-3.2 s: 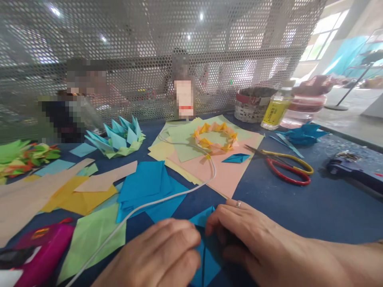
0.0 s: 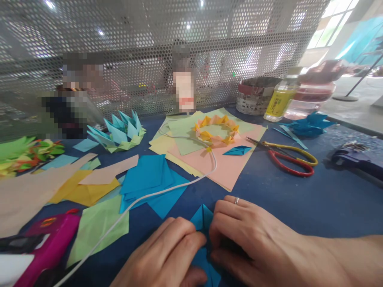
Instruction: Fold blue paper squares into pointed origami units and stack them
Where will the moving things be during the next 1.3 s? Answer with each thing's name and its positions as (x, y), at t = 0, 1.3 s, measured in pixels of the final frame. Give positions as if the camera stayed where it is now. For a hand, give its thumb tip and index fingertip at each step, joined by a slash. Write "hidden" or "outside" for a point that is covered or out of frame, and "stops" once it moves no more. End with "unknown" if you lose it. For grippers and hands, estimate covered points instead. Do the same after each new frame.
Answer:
left hand: (200, 253)/(202, 246) (203, 246)/(198, 259)
right hand: (219, 246)/(217, 254) (217, 244)/(225, 261)

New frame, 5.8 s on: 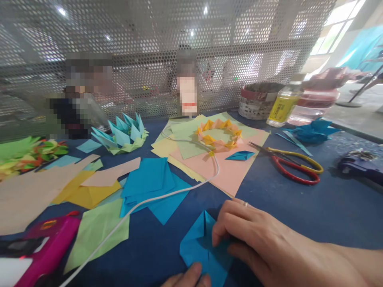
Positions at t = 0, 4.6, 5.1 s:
partly folded blue paper square: (205, 249) (209, 245) (208, 242)
right hand: (235, 239)/(219, 255) (234, 226)/(220, 224) (223, 269)/(223, 255)

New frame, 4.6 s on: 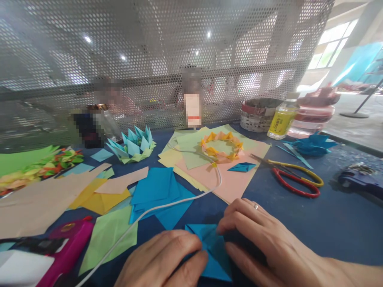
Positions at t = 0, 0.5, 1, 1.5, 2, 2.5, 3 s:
right hand: (234, 234)/(221, 231) (224, 280)/(224, 263) (229, 265)/(235, 280) (228, 259)/(235, 281) (231, 267)/outside (242, 249)/(225, 270) (237, 259)/(224, 282)

